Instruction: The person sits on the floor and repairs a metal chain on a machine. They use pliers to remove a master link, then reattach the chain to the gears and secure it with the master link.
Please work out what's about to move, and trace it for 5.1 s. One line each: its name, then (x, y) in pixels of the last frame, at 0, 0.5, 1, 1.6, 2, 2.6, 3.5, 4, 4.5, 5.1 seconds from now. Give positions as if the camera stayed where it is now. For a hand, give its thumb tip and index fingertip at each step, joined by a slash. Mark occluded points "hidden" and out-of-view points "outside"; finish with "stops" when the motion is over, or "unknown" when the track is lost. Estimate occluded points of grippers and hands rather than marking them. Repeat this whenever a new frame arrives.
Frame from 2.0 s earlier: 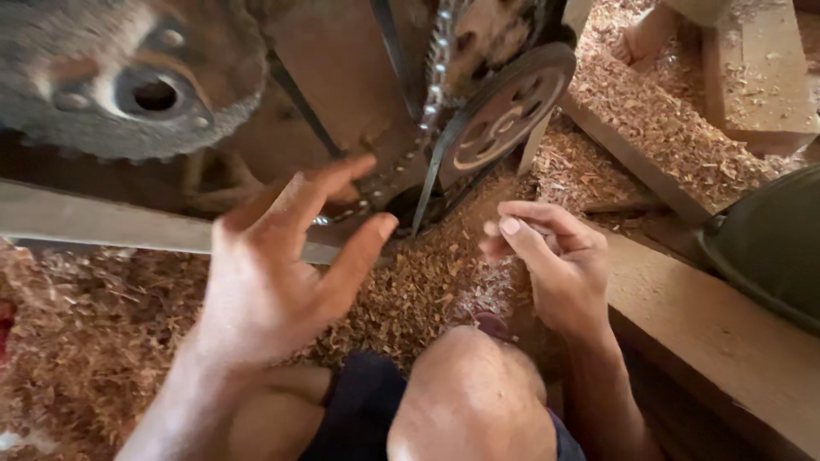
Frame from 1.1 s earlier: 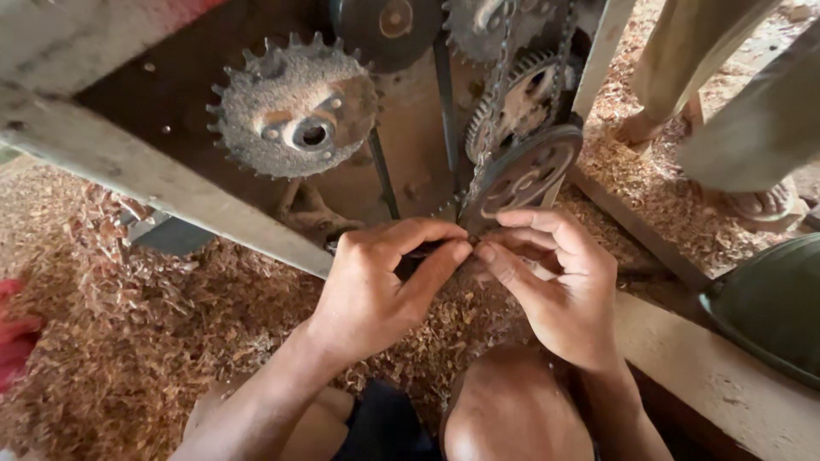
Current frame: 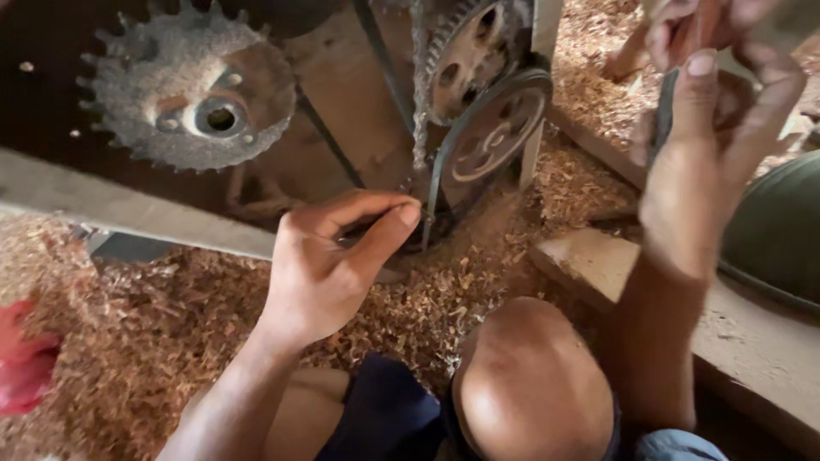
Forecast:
metal roller chain: (420, 134) (420, 150) (419, 147) (414, 154) (411, 151) (410, 108) (415, 110) (418, 118) (431, 121) (416, 89)
orange-handled pliers: (682, 74) (634, 173) (535, 200) (472, 200) (480, 197) (478, 212) (519, 198) (530, 207) (493, 214) (585, 287)
small metal master link: hidden hidden hidden (428, 212) (435, 210) hidden hidden (462, 231) hidden hidden
left hand: (407, 214)/(408, 200) (406, 214)/(409, 202) (403, 215)/(406, 200) (405, 222)/(409, 204) (418, 226)/(421, 204) (423, 291)/(428, 275) (383, 237)/(388, 209) (438, 253)/(434, 232) (441, 241)/(450, 220) (393, 228)/(383, 213)
right hand: (704, 73)/(735, 56) (694, 181)/(637, 102) (529, 198)/(516, 177) (446, 218)/(444, 215) (457, 213)/(456, 213) (464, 244)/(471, 260) (489, 240)/(486, 232) (485, 239)/(482, 227) (476, 239)/(475, 231) (542, 314)/(547, 310)

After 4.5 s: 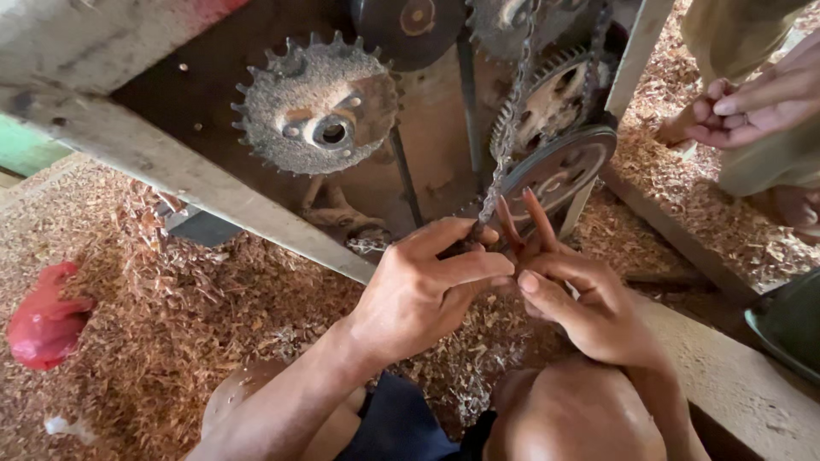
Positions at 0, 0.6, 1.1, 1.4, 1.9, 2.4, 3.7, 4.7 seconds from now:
metal roller chain: (501, 166) (491, 135) (484, 167) (468, 168) (457, 197) (454, 206) (465, 206) (451, 209)
orange-handled pliers: (538, 262) (627, 351) (749, 391) (498, 327) (473, 294) (469, 286) (484, 270) (486, 265)
small metal master link: hidden hidden (611, 398) (461, 281) (450, 262) (444, 251) (453, 242) (440, 243)
left hand: (490, 281)/(506, 262) (444, 260)/(440, 244) (452, 275)/(464, 243) (431, 272)/(454, 243) (430, 268)/(432, 244) (433, 270)/(435, 254) (437, 260)/(444, 251) (425, 261)/(424, 241)
right hand: (518, 283)/(517, 276) (579, 371)/(584, 367) (544, 320)/(541, 319) (475, 299)/(462, 302) (456, 276)/(453, 278) (451, 264)/(446, 272) (462, 260)/(456, 238) (450, 257)/(451, 254)

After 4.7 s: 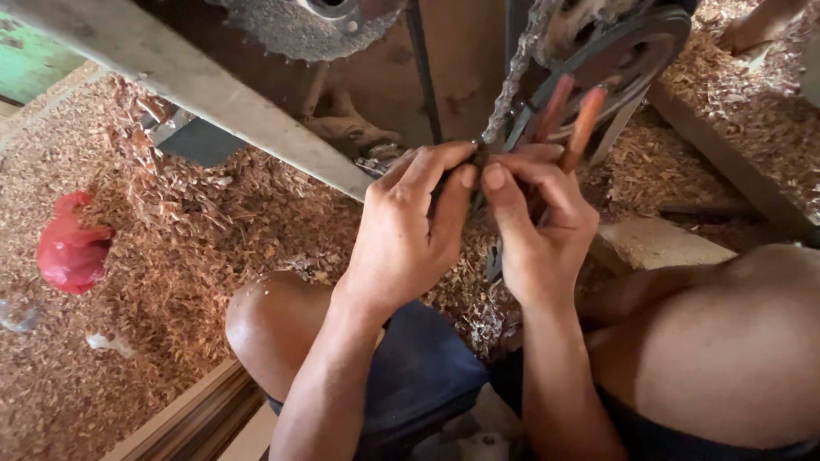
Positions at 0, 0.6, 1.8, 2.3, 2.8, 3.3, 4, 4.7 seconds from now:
orange-handled pliers: (538, 182) (573, 170) (550, 177) (573, 176) (575, 156) (573, 160) (572, 172) (526, 172)
small metal master link: (483, 155) (481, 165) (478, 184) (500, 180) (496, 170) (486, 155) (480, 152) (488, 150)
left hand: (466, 174)/(466, 149) (462, 174)/(471, 141) (466, 189)/(467, 179) (460, 177)/(462, 139) stops
right hand: (495, 171)/(496, 169) (494, 174)/(505, 168) (487, 193)/(493, 186) (517, 180)/(516, 183) (513, 169)/(511, 174) (507, 161)/(506, 155) (513, 163)/(503, 147) (504, 151)/(492, 157)

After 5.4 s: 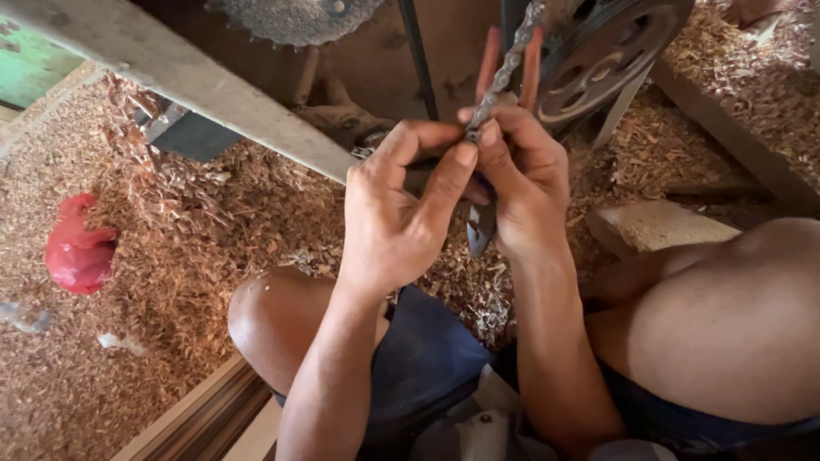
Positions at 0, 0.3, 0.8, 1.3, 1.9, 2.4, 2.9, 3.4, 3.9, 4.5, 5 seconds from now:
metal roller chain: (493, 93) (493, 92) (490, 97) (500, 88) (488, 79) (484, 79) (491, 84) (492, 91) (492, 90) (496, 85) (498, 83)
orange-handled pliers: (497, 143) (493, 143) (499, 142) (536, 131) (512, 130) (515, 127) (525, 129) (525, 135) (520, 140) (524, 141) (525, 145)
left hand: (466, 149)/(464, 140) (471, 142)/(461, 134) (465, 146)/(469, 137) (471, 144)/(463, 136) (455, 146)/(460, 115) (461, 146)/(458, 118) (444, 150)/(449, 119) (459, 148)/(461, 124) (459, 143)/(459, 127) (468, 136)/(462, 124) (469, 134)/(467, 129)
right hand: (489, 128)/(468, 121) (486, 128)/(475, 119) (486, 133)/(468, 124) (494, 127)/(489, 122) (495, 102)/(474, 107) (487, 106)/(473, 111) (491, 114)/(479, 114) (487, 120)/(479, 120) (492, 129)/(480, 124) (498, 124)/(481, 125) (506, 136)/(478, 128)

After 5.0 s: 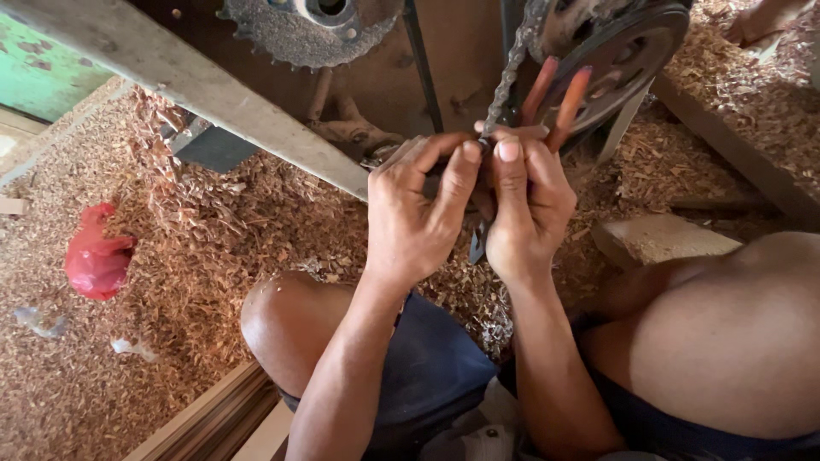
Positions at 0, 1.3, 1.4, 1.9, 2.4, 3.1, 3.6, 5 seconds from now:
metal roller chain: (500, 99) (505, 91) (505, 88) (499, 98) (513, 108) (487, 116) (489, 109) (454, 105)
orange-handled pliers: (525, 156) (550, 110) (549, 109) (537, 125) (526, 130) (625, 173) (513, 196) (496, 208)
left hand: (472, 147)/(470, 142) (455, 136)/(452, 127) (457, 135)/(454, 123) (449, 155)/(457, 130) (474, 157)/(466, 137) (451, 188)/(448, 123) (476, 227)/(457, 123) (415, 157)/(421, 148)
right hand: (507, 148)/(481, 141) (488, 106)/(484, 105) (489, 103)/(486, 104) (484, 122)/(494, 100) (507, 128)/(510, 104) (571, 190)/(652, 111) (530, 209)/(524, 146) (483, 219)/(496, 208)

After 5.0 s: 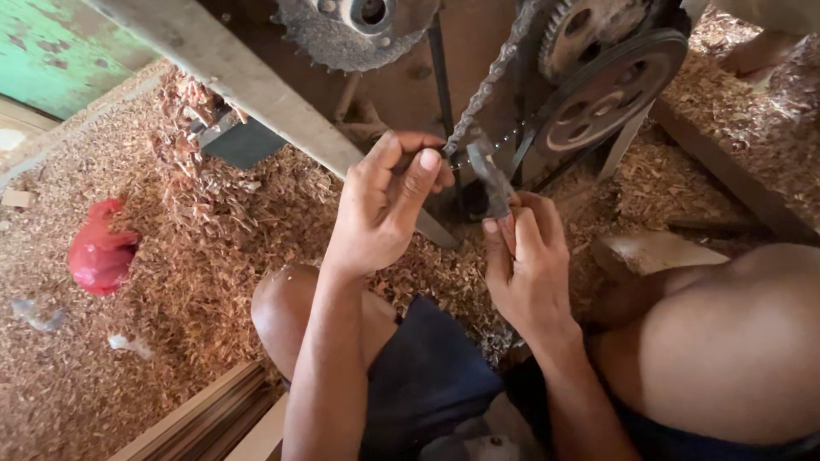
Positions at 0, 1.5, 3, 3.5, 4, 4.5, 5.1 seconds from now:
metal roller chain: (471, 113) (463, 112) (501, 114) (514, 116) (516, 122) (515, 118) (492, 138)
orange-handled pliers: (504, 211) (505, 216) (514, 221) (561, 243) (562, 246) (566, 242) hidden
left hand: (434, 157)/(439, 150) (469, 174)/(470, 141) (460, 161)/(459, 149) (470, 155)/(462, 139) (468, 171)/(465, 149) (465, 170)/(455, 145) (465, 162)/(457, 153)
right hand: (492, 221)/(504, 211) (492, 216)/(527, 207) (491, 230)/(478, 237) (546, 256)/(566, 259) (545, 256)/(563, 256) (546, 247)/(567, 256) (606, 264)/(610, 266)

